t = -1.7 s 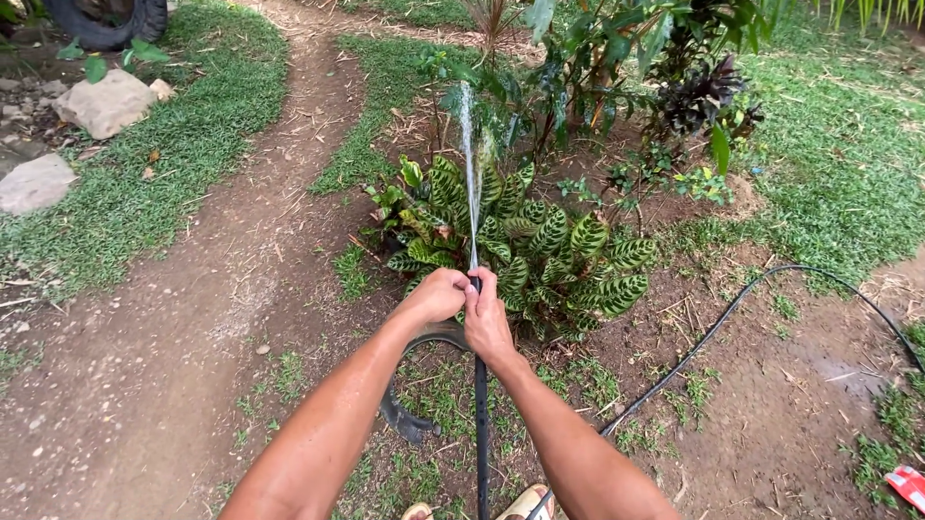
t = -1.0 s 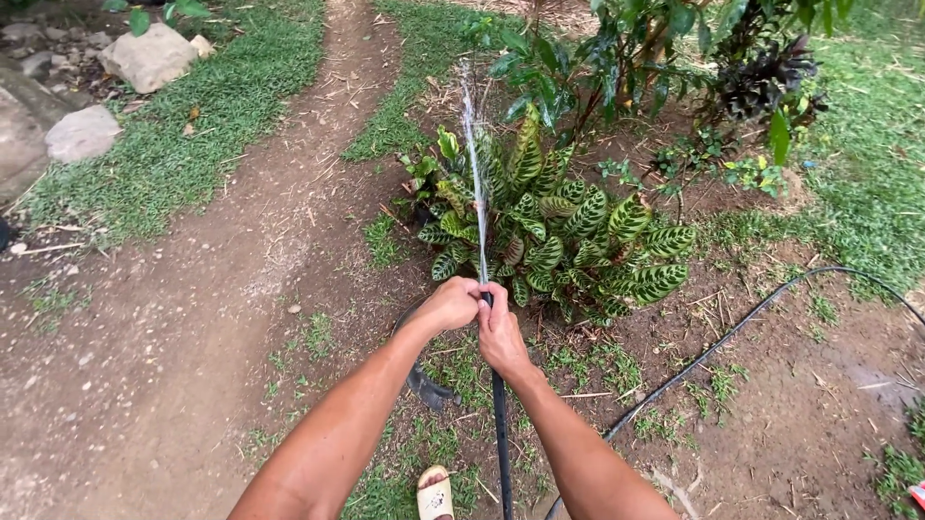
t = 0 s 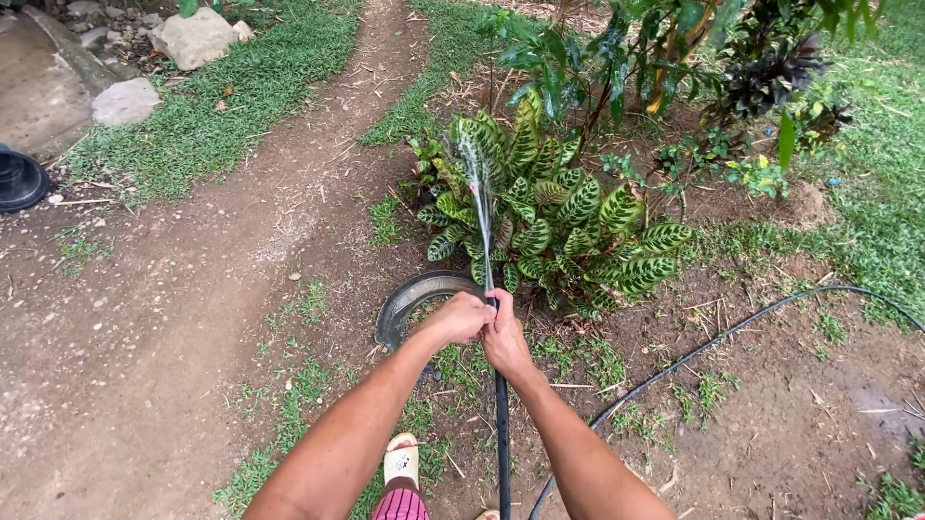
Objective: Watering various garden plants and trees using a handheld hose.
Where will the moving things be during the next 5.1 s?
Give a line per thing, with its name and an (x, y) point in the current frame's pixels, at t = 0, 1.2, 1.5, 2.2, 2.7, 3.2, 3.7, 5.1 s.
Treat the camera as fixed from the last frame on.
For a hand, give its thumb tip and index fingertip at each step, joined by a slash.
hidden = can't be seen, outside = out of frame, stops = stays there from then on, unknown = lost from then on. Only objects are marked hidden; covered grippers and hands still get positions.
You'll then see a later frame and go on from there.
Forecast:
black garden hose: (502, 422) (547, 449) (545, 447) (510, 428) (508, 421) (511, 416) (518, 424) (569, 514)
left hand: (493, 310)/(489, 326) (530, 310)/(524, 322) (529, 308)/(523, 318) (488, 297)/(482, 308) (485, 294)/(474, 310) (499, 289)/(492, 307) (505, 294)/(495, 310) (599, 386)/(587, 403)
right hand: (490, 304)/(491, 294) (544, 329)/(545, 321) (541, 325)/(543, 316) (498, 312)/(500, 301) (498, 307)/(500, 295) (500, 300)/(503, 290) (505, 306)/(508, 297) (594, 392)/(595, 382)

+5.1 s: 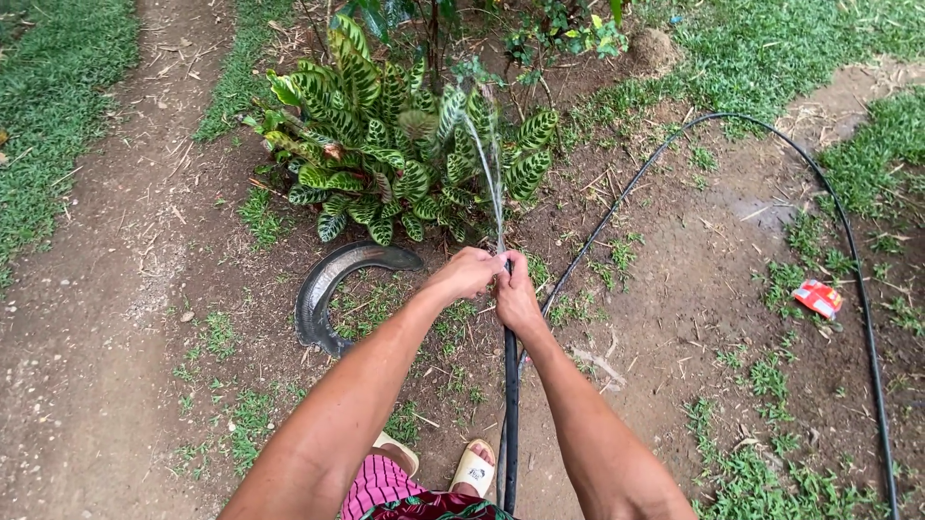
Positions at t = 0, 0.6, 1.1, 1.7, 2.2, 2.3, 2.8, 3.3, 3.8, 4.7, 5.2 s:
black garden hose: (510, 378) (527, 397) (520, 402) (512, 393) (484, 378) (482, 375) (496, 345) (500, 324) (516, 330) (484, 300) (576, 381)
left hand: (501, 258)/(498, 279) (535, 295)/(528, 307) (531, 300)/(523, 309) (519, 292)/(512, 300) (479, 279)/(471, 284) (474, 277)/(469, 283) (493, 245)/(485, 259) (515, 218)/(504, 236) (526, 220)/(513, 236) (541, 188)/(539, 219) (659, 334)/(642, 359)
right hand: (501, 266)/(502, 257) (525, 291)/(530, 275) (520, 292)/(526, 279) (509, 284)/(515, 271) (466, 272)/(474, 256) (464, 268)/(470, 254) (484, 237)/(486, 223) (506, 214)/(513, 202) (518, 215)/(523, 206) (553, 188)/(569, 178) (768, 289)/(793, 284)

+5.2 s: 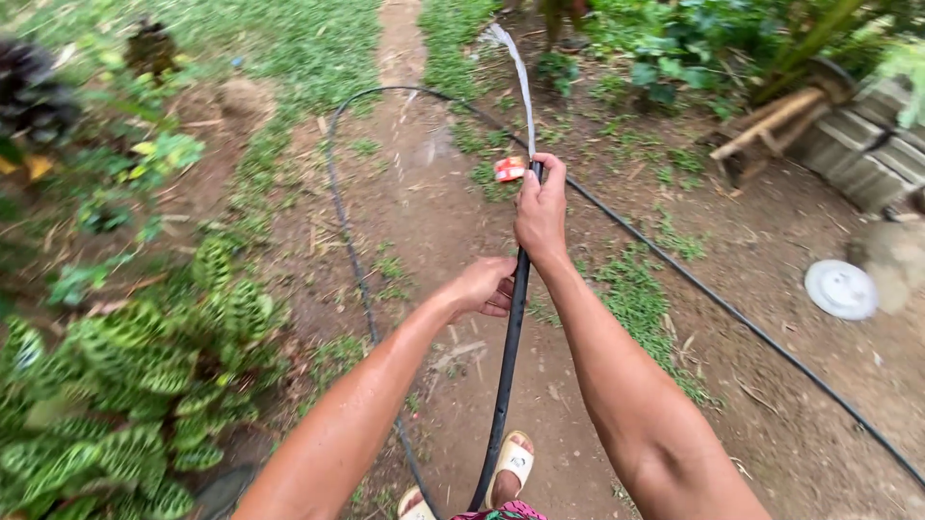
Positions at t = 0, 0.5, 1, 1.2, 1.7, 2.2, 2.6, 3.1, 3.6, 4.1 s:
black garden hose: (512, 339) (632, 309) (707, 253) (700, 227) (695, 205) (776, 186) (839, 166) (871, 116) (874, 89) (908, 102)
left hand: (513, 257)/(522, 279) (674, 234)/(669, 261) (806, 77)/(788, 121) (804, 59)/(784, 93) (778, 85)/(763, 106) (883, 83)/(858, 102) outside outside outside outside
right hand: (528, 172)/(535, 156) (729, 137)/(740, 125) (787, 80)/(800, 63) (776, 64)/(791, 49) (756, 88)/(766, 80) (859, 89)/(872, 81) outside outside outside outside

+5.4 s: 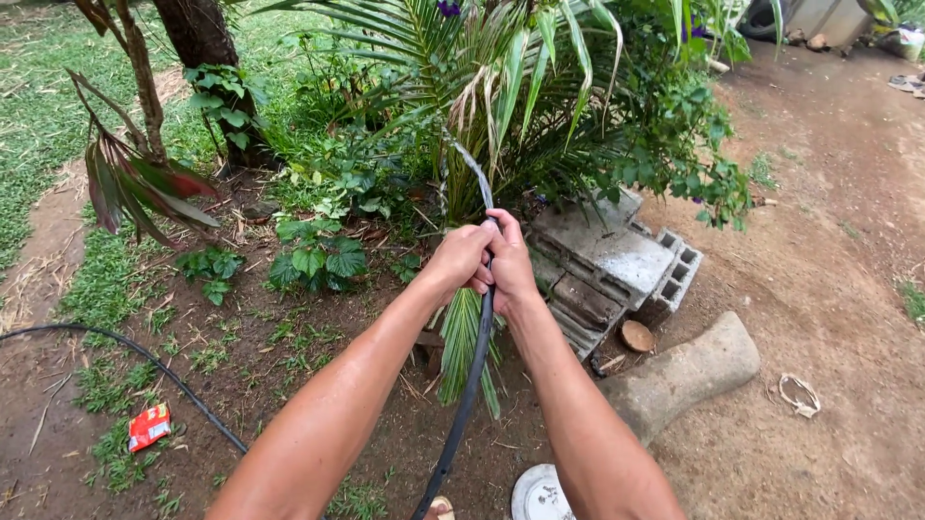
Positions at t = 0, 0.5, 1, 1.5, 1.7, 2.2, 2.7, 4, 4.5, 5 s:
black garden hose: (477, 368) (503, 322) (514, 322) (531, 324) (530, 328) (530, 348) (532, 372) (539, 404) (540, 400) (567, 366)
left hand: (490, 224)/(492, 247) (527, 203)/(515, 223) (532, 205)/(525, 225) (545, 218)/(539, 237) (540, 222)/(534, 239) (538, 232)/(532, 254) (537, 254)/(531, 275) (550, 298)/(542, 317) (550, 297)/(542, 316) (596, 236)/(588, 257)
right hand: (488, 223)/(486, 209) (504, 197)/(497, 187) (516, 200)/(510, 189) (528, 211)/(521, 199) (523, 217)/(516, 201) (519, 229)/(512, 215) (517, 252)/(511, 236) (533, 293)/(526, 276) (532, 293)/(527, 276) (579, 229)/(572, 215)

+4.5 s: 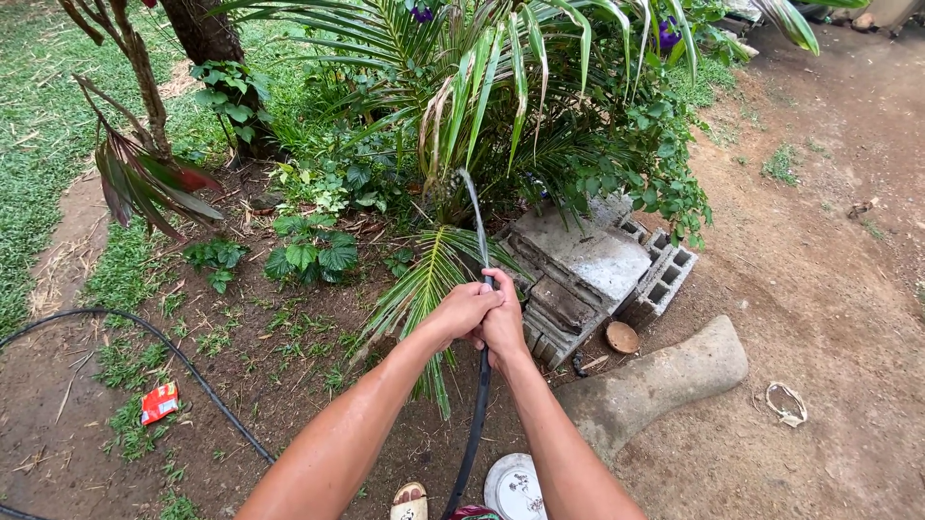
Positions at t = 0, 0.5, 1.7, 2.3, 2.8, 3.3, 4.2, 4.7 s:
black garden hose: (483, 393) (508, 362) (628, 363) (679, 295) (722, 269) (720, 278) (748, 198) (703, 216)
left hand: (500, 292)/(492, 310) (543, 233)/(538, 253) (672, 191)/(675, 214) (698, 161)/(707, 182) (723, 151)/(735, 163) (706, 188)/(708, 214) (744, 217)/(751, 242) (704, 233)/(708, 262)
right hand: (485, 286)/(483, 269) (530, 224)/(526, 210) (658, 188)/(656, 167) (706, 152)/(701, 135) (729, 138)/(719, 125) (728, 140)/(719, 128) (759, 133)/(753, 99) (708, 163)/(686, 133)

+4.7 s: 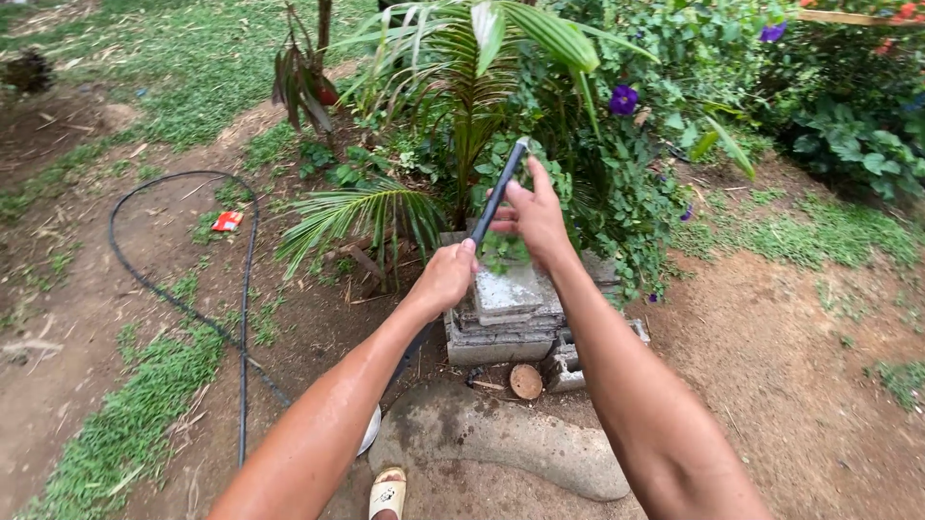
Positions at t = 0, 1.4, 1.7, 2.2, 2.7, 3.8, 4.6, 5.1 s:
black garden hose: (481, 228) (413, 262) (423, 283) (381, 245) (354, 177) (441, 212) (539, 313) (547, 298)
left hand: (467, 239)/(471, 275) (338, 310)/(354, 312) (351, 325)/(367, 334) (347, 238)/(347, 253) (465, 213)/(444, 223) (409, 186)/(381, 173) (440, 349)/(445, 361) (505, 159)/(511, 169)
right hand: (511, 185)/(530, 158) (506, 133)/(535, 108) (536, 144)/(560, 115) (484, 213)/(486, 175) (475, 247)/(486, 245) (669, 234)/(665, 239) (675, 124)/(688, 93) (546, 157)/(557, 123)

